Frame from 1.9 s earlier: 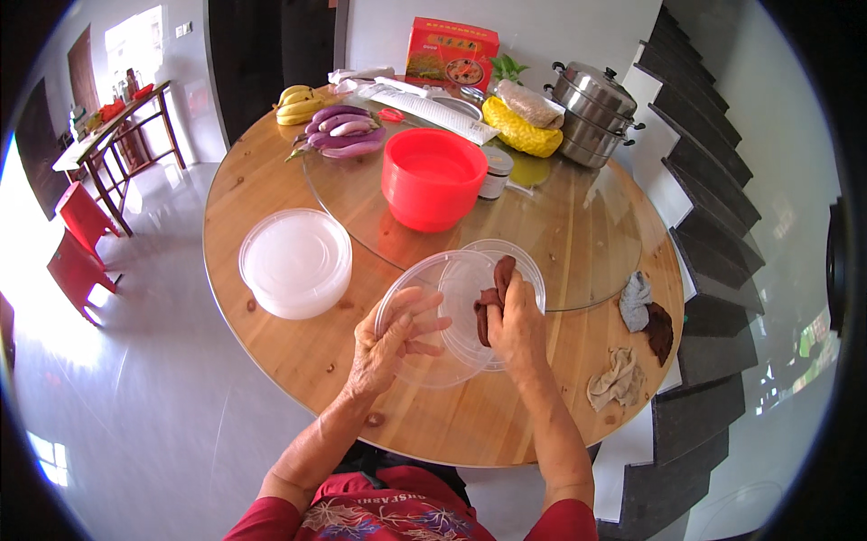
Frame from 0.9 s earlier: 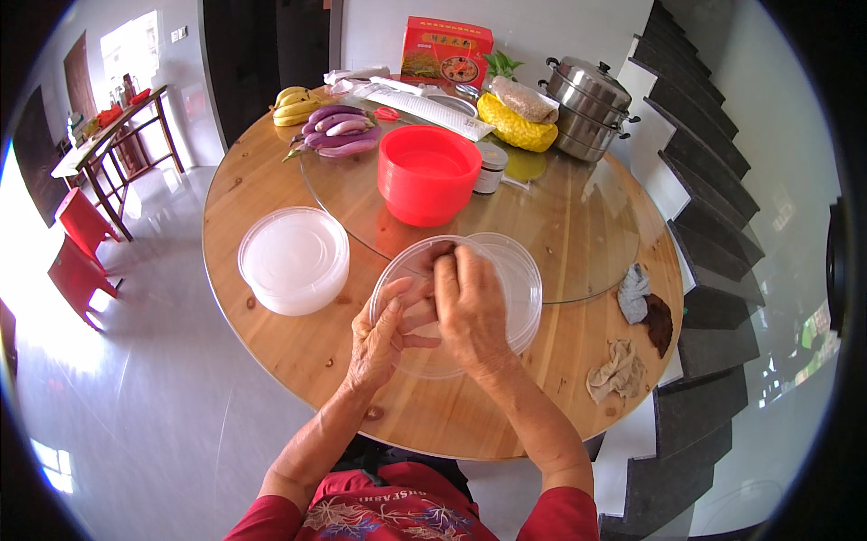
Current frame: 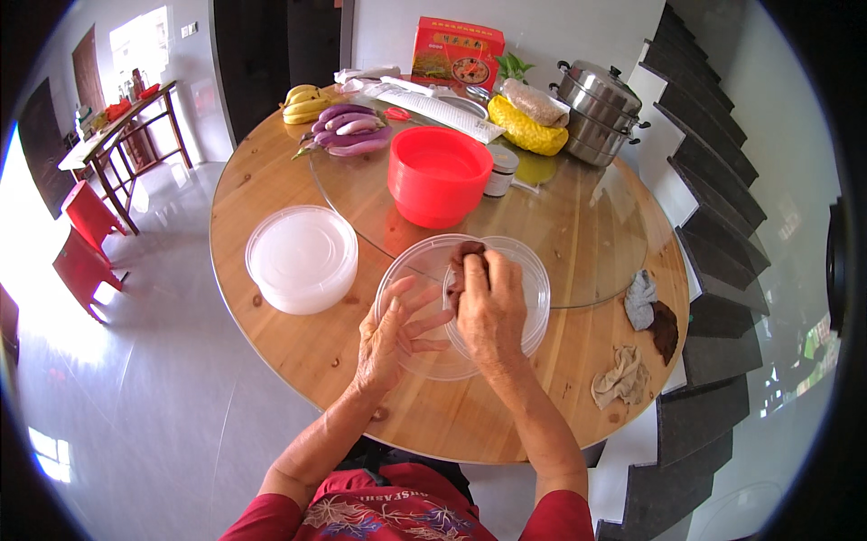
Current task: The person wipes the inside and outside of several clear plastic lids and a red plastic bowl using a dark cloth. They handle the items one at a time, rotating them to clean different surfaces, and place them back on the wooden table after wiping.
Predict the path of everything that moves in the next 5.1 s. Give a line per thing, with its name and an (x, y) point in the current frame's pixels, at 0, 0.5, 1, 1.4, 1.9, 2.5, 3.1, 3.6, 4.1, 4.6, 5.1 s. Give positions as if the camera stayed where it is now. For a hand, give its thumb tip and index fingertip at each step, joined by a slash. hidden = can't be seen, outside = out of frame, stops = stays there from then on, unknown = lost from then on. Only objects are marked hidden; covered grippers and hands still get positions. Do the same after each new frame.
dark brown cloth: (465, 264) (391, 302) (447, 259) (393, 322) (458, 352) (465, 346) (401, 300) (401, 296) (470, 266) (393, 326) (495, 311)
left hand: (394, 298)/(414, 278) (367, 294)/(405, 276) (370, 290)/(405, 274) (367, 293)/(400, 277) (377, 292)/(391, 270) (380, 296)/(395, 273) (378, 296)/(408, 279) (378, 293)/(403, 271) (392, 299)/(398, 273) (373, 294)/(395, 278) (401, 304)/(399, 274)
right hand: (458, 287)/(464, 263) (404, 316)/(400, 289) (448, 278)/(453, 251) (402, 337)/(392, 311) (474, 369)/(466, 352) (477, 361)/(478, 350) (413, 322)/(411, 296) (411, 310)/(410, 285) (469, 275)/(475, 265) (399, 346)/(388, 324) (496, 328)/(496, 309)

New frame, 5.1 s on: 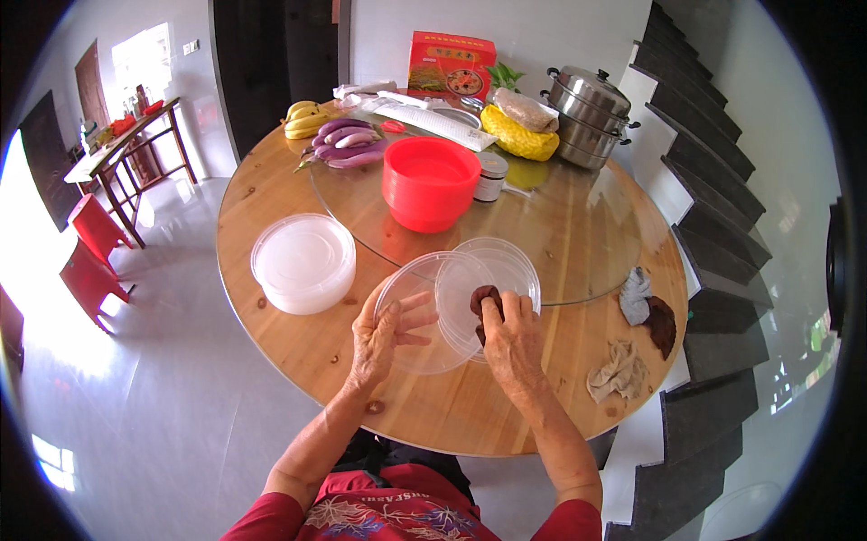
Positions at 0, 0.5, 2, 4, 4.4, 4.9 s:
dark brown cloth: (485, 307) (407, 350) (400, 396) (473, 330) (485, 316) (394, 358)
clear round plastic lid: (435, 312) (428, 303) (298, 256) stops
clear round plastic lid: (488, 293) (488, 293) (488, 293) (446, 244) (424, 332) (428, 346)
left hand: (394, 300)/(393, 274) (382, 298)/(383, 274) (255, 258)/(251, 240) (386, 240)/(387, 250) (373, 323)/(371, 323) (378, 325)/(382, 328)
right hand: (487, 323)/(486, 305) (419, 365)/(403, 347) (416, 403)/(394, 390) (465, 337)/(474, 322) (494, 320)/(497, 294) (404, 366)/(390, 343)

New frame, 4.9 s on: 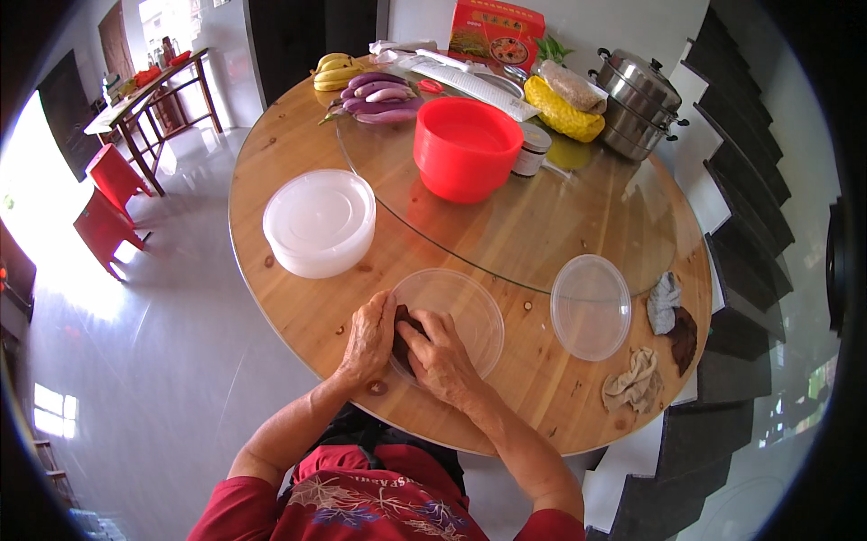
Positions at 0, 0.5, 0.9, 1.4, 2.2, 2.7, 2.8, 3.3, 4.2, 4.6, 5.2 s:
dark brown cloth: (405, 335) (462, 290) (422, 287) (408, 303) (455, 355) (430, 280) (406, 287) (428, 368) (426, 273) (451, 354) (427, 320)
clear round plastic lid: (443, 327) (440, 328) (446, 328) (444, 329) (441, 325) (443, 325) (442, 325) (437, 314) (426, 321) stops
left hand: (392, 297)/(396, 300) (396, 298)/(403, 301) (397, 295)/(407, 299) (394, 293)/(397, 300) (394, 298)/(400, 296) (397, 296)/(403, 300) (395, 294)/(398, 297) (393, 297)/(400, 299) (382, 288)/(394, 292) stops
right hand: (415, 345)/(402, 319) (468, 303)/(471, 293) (432, 302)/(427, 282) (425, 312)/(416, 291) (467, 362)/(469, 355) (435, 293)/(435, 279) (418, 300)/(412, 281) (448, 370)/(440, 365) (435, 291)/(436, 282) (459, 363)/(462, 355) (441, 289)/(440, 276)

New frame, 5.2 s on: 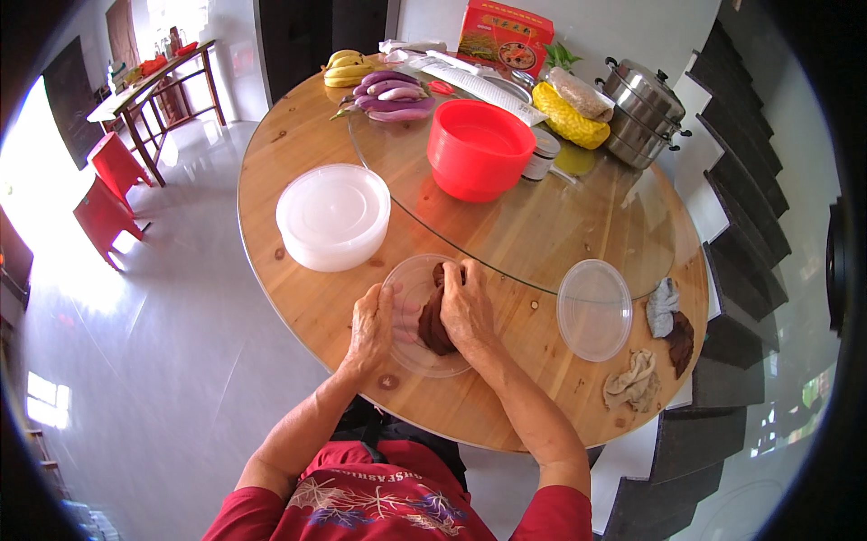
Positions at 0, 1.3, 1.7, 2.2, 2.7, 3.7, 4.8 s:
dark brown cloth: (436, 316) (401, 281) (458, 321) (431, 293) (415, 392) (431, 381) (411, 378)
clear round plastic lid: (436, 315) (436, 320) (433, 324) (440, 324) (377, 242) (329, 210) (331, 209)
left hand: (388, 283)/(401, 289) (391, 291)/(399, 281) (393, 295)/(401, 289) (395, 289)/(409, 288) (322, 223)/(332, 212) (284, 198)/(283, 184) (433, 231)/(423, 210)
right hand: (450, 287)/(450, 274) (414, 293)/(414, 266) (459, 336)/(472, 314) (425, 321)/(424, 297) (426, 410)/(411, 392) (430, 394)/(417, 374) (411, 393)/(402, 370)

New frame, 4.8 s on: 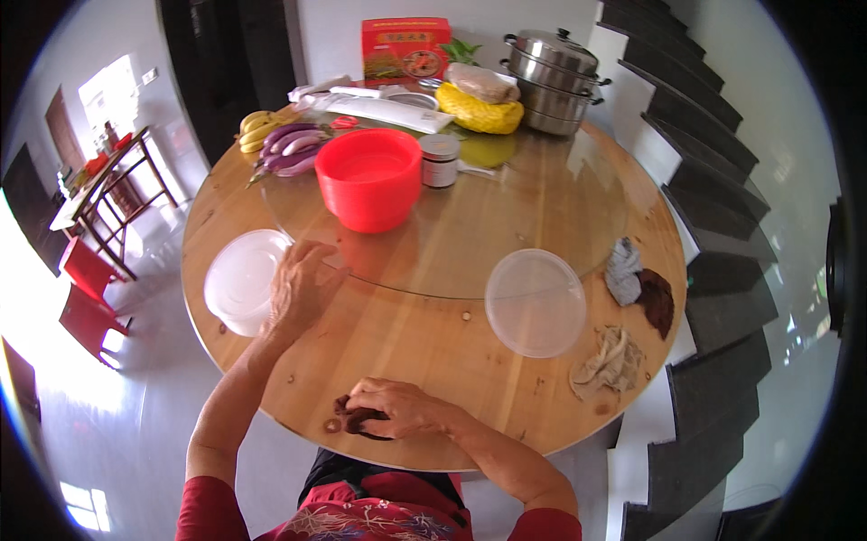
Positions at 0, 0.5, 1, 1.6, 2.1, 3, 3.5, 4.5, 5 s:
dark brown cloth: (359, 417) (346, 425) (343, 426) (346, 427) (343, 426) (354, 426) (373, 368) (401, 358) (370, 342)
clear round plastic lid: (535, 303) (539, 305) (538, 315) (527, 314) (540, 311) (428, 298) (359, 375) stops
left hand: (344, 272)/(331, 255) (492, 289)/(475, 289) (491, 277)/(474, 273) (496, 274)/(484, 265) (512, 265)/(496, 260) (372, 270)/(365, 273) (316, 340)/(332, 330) stops
right hand: (362, 430)/(350, 410) (353, 434)/(337, 415) (355, 433)/(335, 414) (355, 432)/(335, 415) (352, 433)/(335, 412) (363, 442)/(345, 419) (382, 388)/(369, 364) (413, 378)/(406, 353) (380, 360)/(369, 333)

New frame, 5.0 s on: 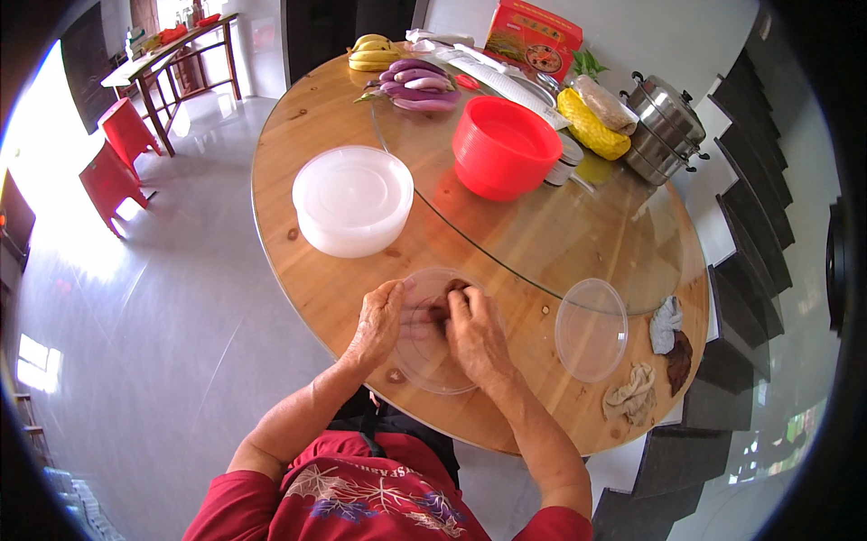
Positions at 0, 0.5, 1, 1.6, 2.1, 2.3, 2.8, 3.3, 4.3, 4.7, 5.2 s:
dark brown cloth: (448, 302) (397, 299) (409, 312) (466, 358) (468, 282) (432, 285) (397, 362) (428, 294) (478, 332) (441, 371) (414, 310)
left hand: (403, 283)/(414, 281) (384, 269)/(414, 281) (406, 279)/(420, 284) (405, 281)/(415, 284) (407, 284)/(417, 286) (404, 281)/(421, 286) (397, 277)/(416, 286) (407, 282)/(424, 287) (411, 293)/(416, 282) (410, 293)/(414, 280) (407, 288)/(415, 288)
right hand: (451, 321)/(452, 292) (400, 323)/(397, 286) (424, 318)/(413, 297) (476, 377)/(476, 368) (461, 299)/(478, 268) (435, 304)/(444, 263) (416, 382)/(395, 347) (439, 312)/(438, 279) (490, 345)/(489, 327) (458, 377)/(450, 360) (421, 335)/(418, 306)

